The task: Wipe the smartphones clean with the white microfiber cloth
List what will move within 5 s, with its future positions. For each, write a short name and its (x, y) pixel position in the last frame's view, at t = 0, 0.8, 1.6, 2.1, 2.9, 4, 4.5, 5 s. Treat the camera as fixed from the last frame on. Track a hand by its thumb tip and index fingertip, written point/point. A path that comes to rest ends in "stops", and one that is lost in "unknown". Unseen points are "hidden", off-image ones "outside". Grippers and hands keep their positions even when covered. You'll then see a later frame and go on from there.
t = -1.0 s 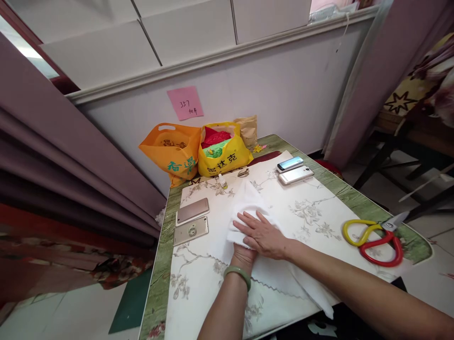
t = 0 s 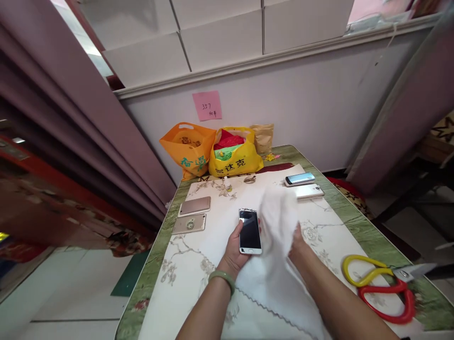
white microfiber cloth: (273, 264) (271, 259) (263, 255) (261, 264) (260, 255) (264, 263) (261, 261) (254, 256)
white smartphone: (249, 231) (259, 242) (251, 216) (249, 249) (247, 213) (251, 246) (251, 233) (238, 211)
left hand: (244, 221)/(255, 220) (263, 218)/(263, 216) (249, 217)/(247, 216) (254, 241)/(255, 239) (247, 207)/(246, 214) (257, 235)/(255, 242) (253, 219)/(252, 227) (234, 205)/(236, 213)
right hand: (274, 212)/(261, 216) (267, 210)/(263, 217) (271, 208)/(264, 211) (261, 217)/(257, 219) (255, 225)/(252, 223) (258, 224)/(257, 222) (259, 218)/(257, 215) (252, 229)/(245, 223)

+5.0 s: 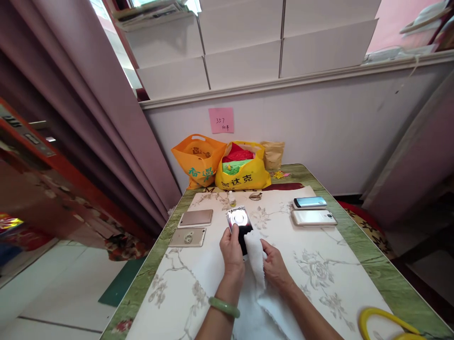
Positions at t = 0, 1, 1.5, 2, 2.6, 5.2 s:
white microfiber cloth: (254, 288) (261, 292) (258, 300) (257, 309) (265, 309) (263, 311)
white smartphone: (241, 231) (251, 242) (239, 236) (247, 255) (259, 253) (251, 257)
left hand: (237, 225)/(239, 233) (237, 243)/(238, 249) (243, 239)/(242, 235) (252, 258)/(254, 246) (263, 273)/(257, 276) (250, 253)/(251, 250)
right hand: (254, 254)/(248, 246) (270, 239)/(269, 243) (256, 251)/(252, 242) (256, 254)/(255, 246) (273, 237)/(271, 242) (257, 249)/(259, 236)

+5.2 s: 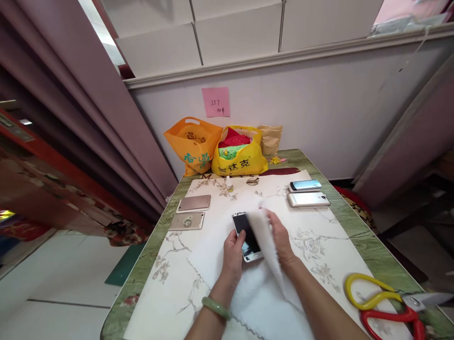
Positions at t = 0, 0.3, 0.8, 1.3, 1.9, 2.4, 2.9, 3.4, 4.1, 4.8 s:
white microfiber cloth: (259, 281) (254, 278) (253, 287) (254, 294) (255, 298) (241, 291) (233, 287) (234, 290) (228, 288) (243, 296)
white smartphone: (248, 236) (239, 233) (242, 238) (250, 239) (268, 238) (245, 245) (231, 234) (234, 241) (232, 221) (245, 251)
left hand: (247, 233)/(248, 231) (245, 236)/(246, 228) (242, 237)/(244, 228) (241, 245)/(244, 230) (248, 240)/(250, 234) (242, 227)/(250, 229) (224, 220)/(233, 222) (232, 223)/(239, 227) (225, 220)/(229, 227) (240, 240)/(242, 259)
right hand: (254, 229)/(255, 217) (258, 229)/(257, 220) (259, 241)/(259, 230) (257, 231)/(259, 234) (274, 229)/(274, 228) (255, 225)/(257, 234) (243, 239)/(248, 251) (244, 220)/(245, 230) (247, 227)/(249, 232) (258, 223)/(260, 227)

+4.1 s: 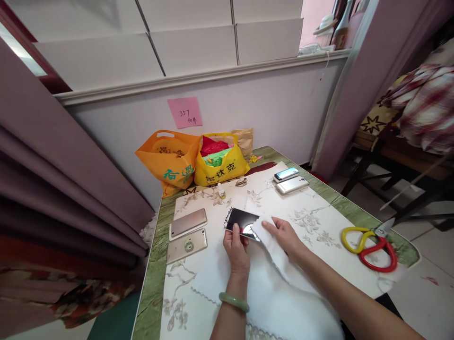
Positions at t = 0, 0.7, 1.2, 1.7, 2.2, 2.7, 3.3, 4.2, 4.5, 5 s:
white microfiber cloth: (266, 288) (280, 289) (273, 288) (270, 291) (270, 285) (269, 282) (272, 290) (271, 289) stops
white smartphone: (243, 224) (269, 244) (258, 234) (258, 234) (243, 220) (234, 220) (249, 225) (268, 236) (258, 231) (249, 229)
left hand: (237, 225)/(242, 230) (260, 237)/(268, 255) (255, 227)/(256, 225) (255, 229)/(257, 231) (245, 225)/(245, 228) (242, 225)/(241, 226) (257, 230)/(259, 234) (261, 236)/(269, 243) (253, 227)/(259, 226) (246, 225)/(250, 221)
right hand: (262, 222)/(262, 228) (270, 215)/(271, 219) (263, 218)/(262, 225) (257, 216)/(260, 223) (259, 228)/(257, 228) (260, 223)/(256, 225) (267, 214)/(265, 222) (270, 209)/(268, 215) (262, 217)/(260, 218) (257, 227)/(257, 227)

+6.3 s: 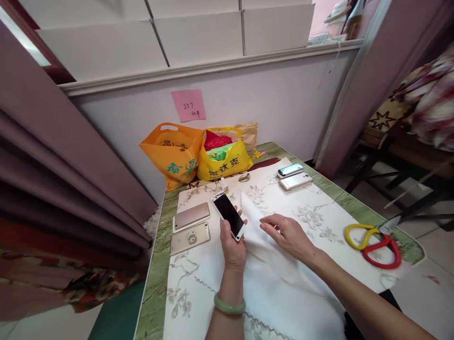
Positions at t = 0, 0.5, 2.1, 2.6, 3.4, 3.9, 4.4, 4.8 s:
white microfiber cloth: (271, 279) (273, 270) (273, 270) (273, 270) (275, 268) (284, 265) stops
white smartphone: (228, 215) (282, 207) hidden (310, 194) stops
gold smartphone with ring holder: (190, 238) (190, 238) (190, 238) (193, 243) (195, 242) (192, 242) (181, 227) (234, 208)
small spray bottle with yellow label: (223, 185) (223, 185) (223, 185) (223, 185) (223, 185) (223, 185) (224, 187) (268, 192)
left hand: (226, 220)/(228, 209) (265, 227)/(245, 207) (223, 234)/(224, 231) (195, 254)/(191, 237) (200, 249)/(201, 232) (199, 250)/(197, 230) (174, 226)/(180, 216) (219, 201)/(235, 195)
right hand: (261, 227)/(259, 227) (293, 205)/(291, 212) unknown

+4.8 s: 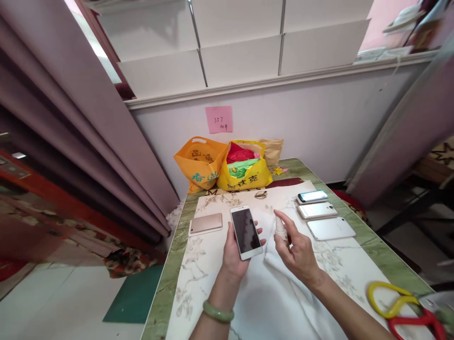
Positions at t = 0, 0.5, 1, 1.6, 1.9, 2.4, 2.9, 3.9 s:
gold smartphone with ring holder: (245, 232) (275, 232) (277, 233) (277, 235) (277, 236) (281, 237) (269, 233) (249, 250)
small spray bottle with yellow label: (281, 230) (296, 239) (299, 236) (319, 249) (309, 239) (305, 241) (302, 250) (267, 213)
left hand: (232, 222)/(248, 218) (259, 218)/(276, 218) (262, 220)/(279, 219) (262, 221)/(279, 220) (262, 222)/(280, 222) (266, 223)/(283, 224) (256, 222)/(271, 220) (239, 241)/(251, 236)
right hand: (276, 235)/(275, 212) (291, 239)/(287, 222) (294, 236)/(290, 220) (318, 232)/(295, 216) (306, 241)/(301, 220) (301, 242)/(298, 224) (298, 255)/(294, 235) (266, 207)/(269, 199)

